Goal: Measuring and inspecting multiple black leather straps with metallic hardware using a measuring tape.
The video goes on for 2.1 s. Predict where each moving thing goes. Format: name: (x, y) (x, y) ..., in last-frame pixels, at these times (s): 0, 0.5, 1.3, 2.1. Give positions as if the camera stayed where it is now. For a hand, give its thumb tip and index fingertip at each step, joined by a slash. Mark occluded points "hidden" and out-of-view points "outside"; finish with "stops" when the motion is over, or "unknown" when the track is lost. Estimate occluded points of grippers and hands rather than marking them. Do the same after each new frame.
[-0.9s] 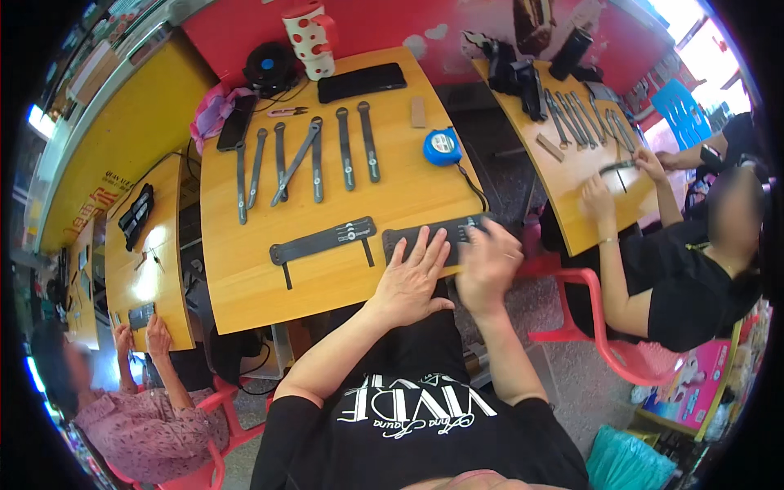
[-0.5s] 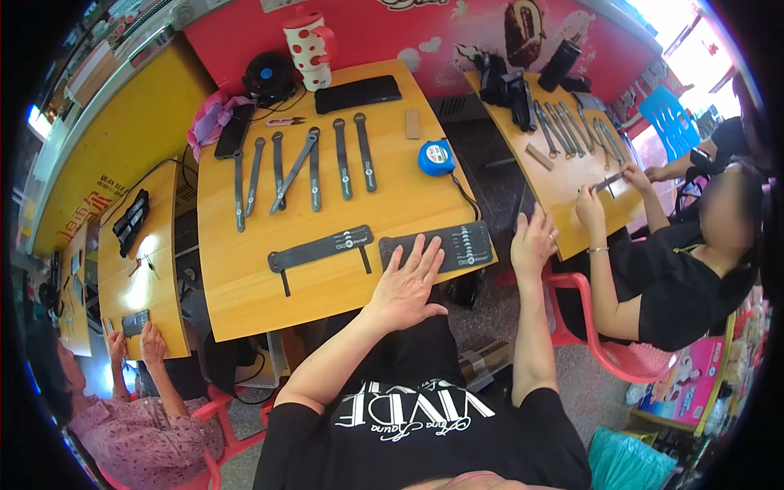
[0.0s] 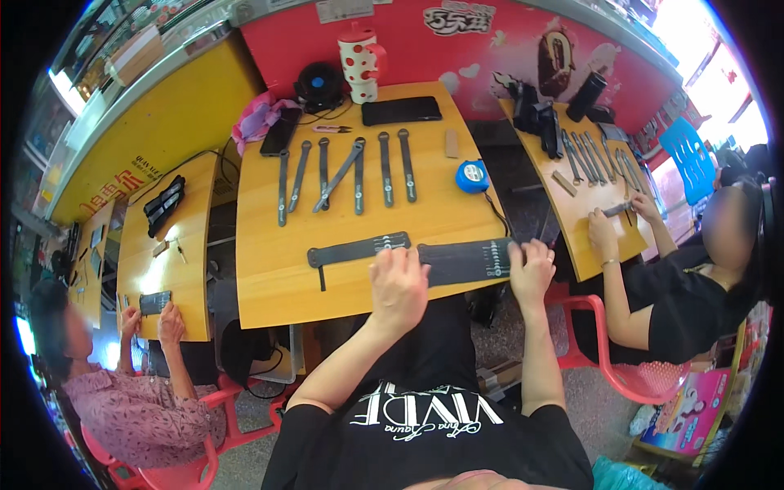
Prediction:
wide bundle of black straps: (466, 261) (469, 235) (408, 90) (415, 91)
left hand: (404, 273)/(407, 256) (424, 274)/(410, 215) (386, 175)/(381, 155) (388, 130)/(389, 132)
right hand: (508, 249)/(512, 250) (438, 212)/(443, 199) (460, 147)/(468, 146) (457, 124)/(456, 128)

